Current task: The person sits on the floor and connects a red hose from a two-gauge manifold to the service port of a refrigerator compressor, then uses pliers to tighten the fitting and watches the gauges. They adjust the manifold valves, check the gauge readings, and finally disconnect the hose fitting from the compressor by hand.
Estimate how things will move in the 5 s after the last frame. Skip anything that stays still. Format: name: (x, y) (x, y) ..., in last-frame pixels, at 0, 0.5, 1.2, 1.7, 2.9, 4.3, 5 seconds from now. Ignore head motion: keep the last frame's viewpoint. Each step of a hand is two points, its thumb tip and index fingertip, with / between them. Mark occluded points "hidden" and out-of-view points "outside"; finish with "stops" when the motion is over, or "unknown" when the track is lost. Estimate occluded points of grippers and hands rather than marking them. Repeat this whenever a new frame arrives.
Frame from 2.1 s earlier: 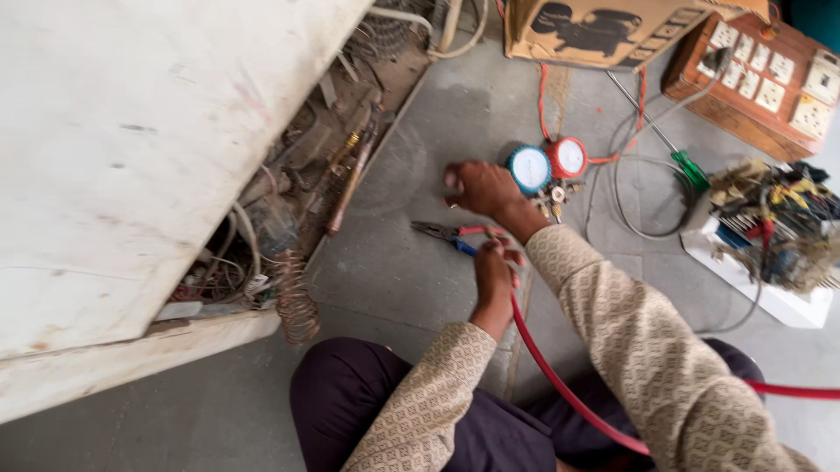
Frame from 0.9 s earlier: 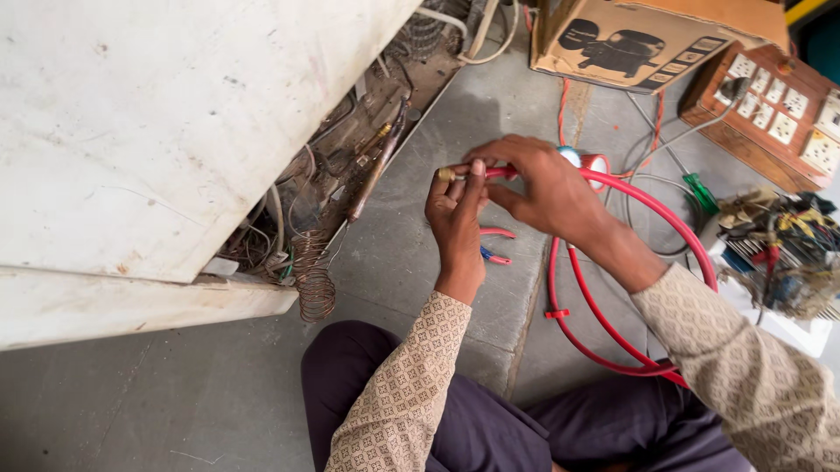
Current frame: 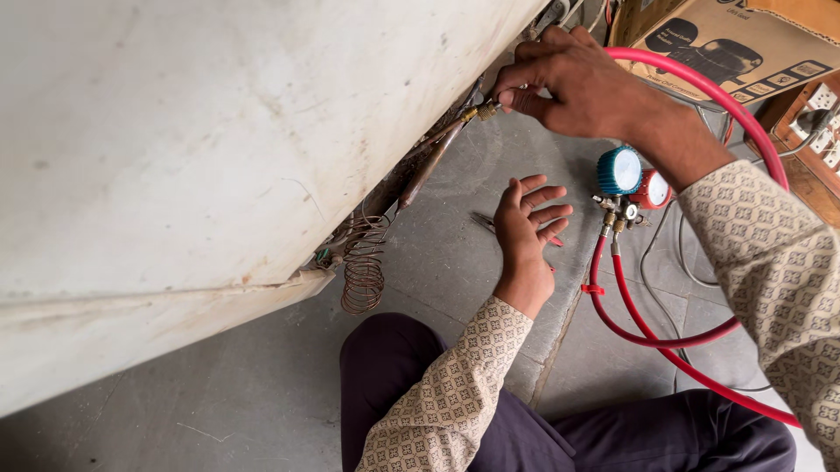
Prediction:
red charging hose with brass end fitting: (748, 125) (737, 108) (725, 101) (723, 106) (765, 136) (771, 197) (770, 168)
left hand: (512, 185)/(545, 179) (524, 189)/(555, 184) (535, 194)/(563, 189) (540, 196)/(567, 192) (545, 199)/(571, 197) (508, 216)/(532, 212) (525, 211)/(542, 212)
right hand: (511, 106)/(500, 100) (504, 96)/(494, 89) (491, 115)/(485, 87) (492, 119)/(480, 91) (479, 100)/(479, 91) (448, 108)/(467, 97) (447, 111)/(465, 108)

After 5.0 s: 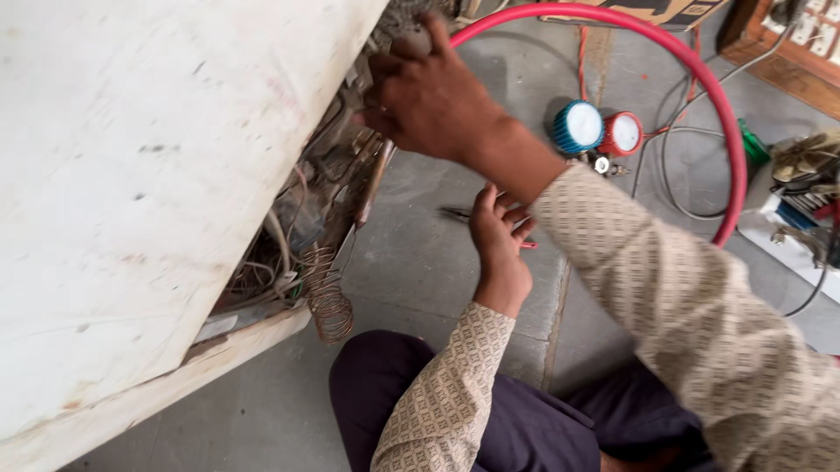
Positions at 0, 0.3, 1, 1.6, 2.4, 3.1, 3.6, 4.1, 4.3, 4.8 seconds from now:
red charging hose with brass end fitting: (711, 87) (708, 82) (711, 76) (707, 71) (706, 70) (705, 70) (705, 70) (702, 68) (703, 68) (688, 80)
left hand: (490, 190)/(509, 186) (496, 186)/(522, 180) (498, 185)/(523, 181) (499, 185)/(526, 180) (501, 185)/(527, 179) (502, 184)/(528, 179) (502, 184)/(528, 179) (505, 186)/(531, 181) (504, 186)/(532, 182) (500, 185)/(521, 182)
right hand: (367, 118)/(388, 109) (371, 116)/(395, 108) (381, 121)/(390, 108) (381, 123)/(396, 111) (378, 123)/(393, 108) (374, 123)/(396, 109) (375, 123)/(397, 109) (377, 122)/(395, 106) (373, 120)/(390, 111) (474, 148)/(474, 119)

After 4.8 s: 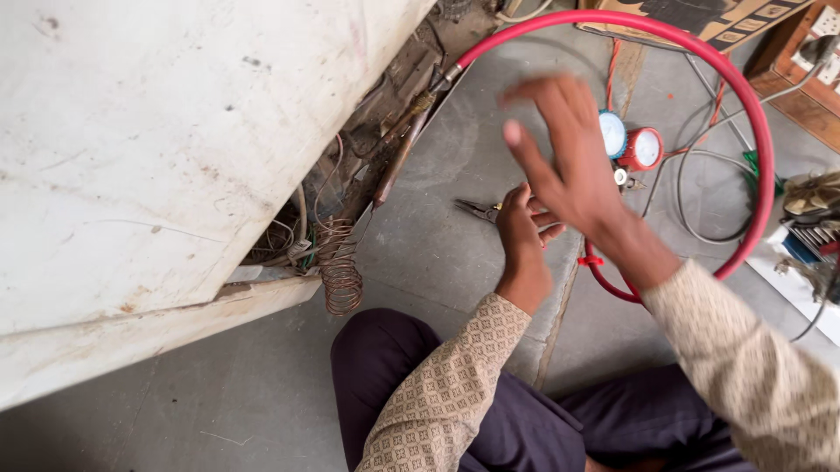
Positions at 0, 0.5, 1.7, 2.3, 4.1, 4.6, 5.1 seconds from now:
manifold with red and blue gauges: (626, 152) (626, 152) (626, 152) (626, 152) (534, 209) stops
left hand: (521, 185)/(542, 185) (537, 207)/(550, 211) outside (580, 328)/(577, 312) (499, 203)/(483, 201) (535, 185)/(493, 186) (520, 190)/(493, 202)
right hand: (511, 140)/(514, 112) (571, 366)/(571, 358) (733, 383)/(727, 372) (812, 73)/outside unknown

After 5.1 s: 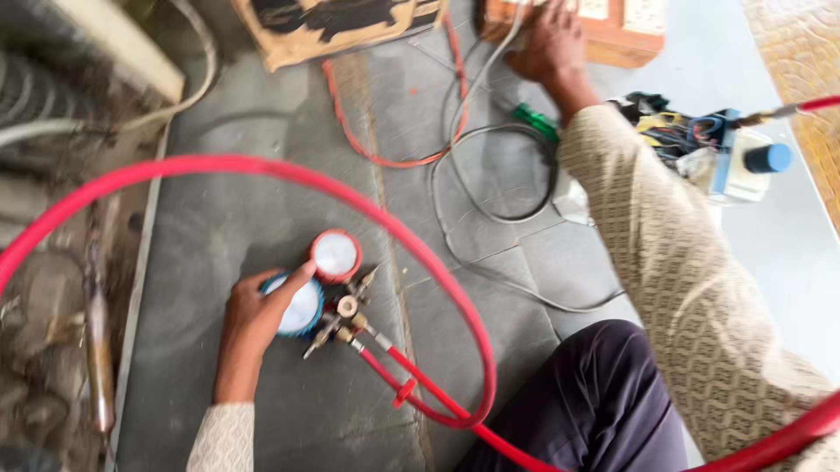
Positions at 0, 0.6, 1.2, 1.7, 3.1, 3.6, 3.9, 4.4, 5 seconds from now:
manifold with red and blue gauges: (324, 288) (323, 290) (323, 291) (328, 290) (271, 315) (280, 331) (284, 330) stops
pliers with red and blue handles: hidden hidden hidden hidden (405, 403) (378, 453) (368, 454) (364, 446) (361, 445)
left hand: (309, 268)/(299, 287) (309, 265)/(294, 294) (304, 269)/(293, 291) (318, 268)/(298, 272) (254, 288)/(271, 294) (256, 306)/(275, 310) (259, 306)/(276, 310) stops
right hand: (500, 49)/outside (506, 31)/outside (503, 67)/outside outside (413, 412)/(409, 377) outside/(358, 433) (392, 470)/(338, 425) (379, 467)/(328, 424) (378, 467)/(329, 413)

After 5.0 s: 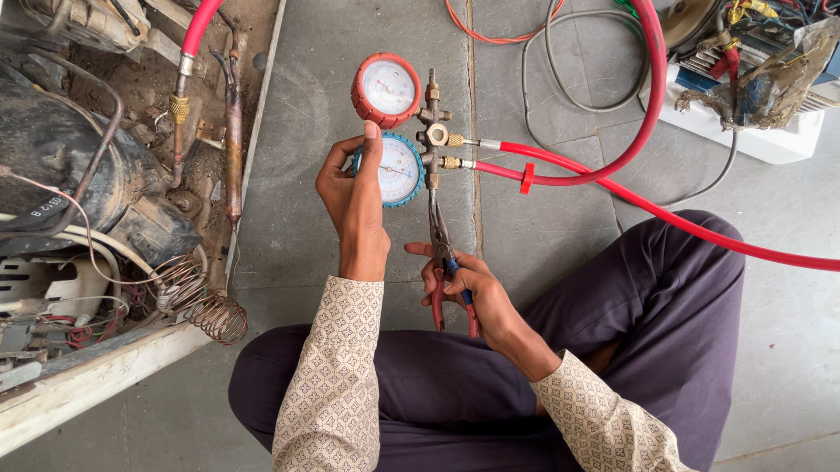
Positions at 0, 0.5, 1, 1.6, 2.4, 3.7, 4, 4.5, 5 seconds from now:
manifold with red and blue gauges: (403, 131) (403, 133) (403, 135) (417, 135) (431, 143) (443, 147) (439, 142) (446, 147) (457, 155)
pliers with red and blue handles: (445, 260) (444, 259) (443, 254) (450, 267) (476, 242) (484, 224) (486, 227) (482, 231) (494, 235)
left hand: (373, 127)/(380, 145) (374, 128)/(381, 147) (373, 129)/(383, 150) (388, 130)/(395, 152) (400, 122)/(404, 156) (439, 135)/(427, 144) (414, 119)/(417, 148) (413, 124)/(420, 166) (446, 136)/(438, 153)
right hand: (453, 288)/(409, 249) (452, 290)/(410, 248) (430, 254)/(430, 273) (424, 276)/(430, 280) (462, 259)/(440, 236) (471, 241)/(495, 236) (466, 251)/(489, 249) (461, 275)/(503, 260) (485, 277)/(520, 263)

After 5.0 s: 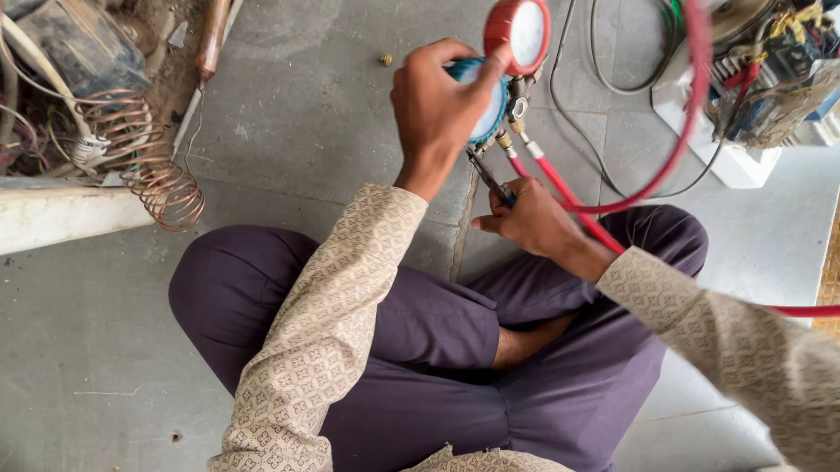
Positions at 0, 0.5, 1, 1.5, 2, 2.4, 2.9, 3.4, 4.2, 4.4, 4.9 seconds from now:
manifold with red and blue gauges: (503, 79) (496, 70) (498, 85) (501, 73) (489, 95) (492, 86) (492, 85) (487, 68) (486, 72) (496, 67) (502, 86)
pliers with red and blue handles: (495, 186) (498, 176) (489, 183) (491, 182) (487, 177) (480, 189) (480, 186) (482, 172) (489, 166) (485, 174) (492, 168)
left hand: (503, 50)/(478, 71) (487, 31)/(466, 69) (494, 53)/(466, 77) (487, 35)/(465, 67) (490, 64)/(461, 80) (483, 43)/(463, 79) (484, 45)/(461, 74) (479, 27)/(459, 61) (478, 25)/(461, 56) (479, 27)/(455, 82) (495, 50)/(468, 75)
right hand: (474, 228)/(514, 221) (483, 193)/(492, 212) (469, 200)/(508, 227) (467, 191)/(482, 219) (476, 200)/(523, 216) (461, 200)/(471, 220) (455, 197)/(484, 229) (468, 189)/(500, 218) (473, 187)/(509, 209) (465, 187)/(485, 214) (496, 193)/(530, 190)

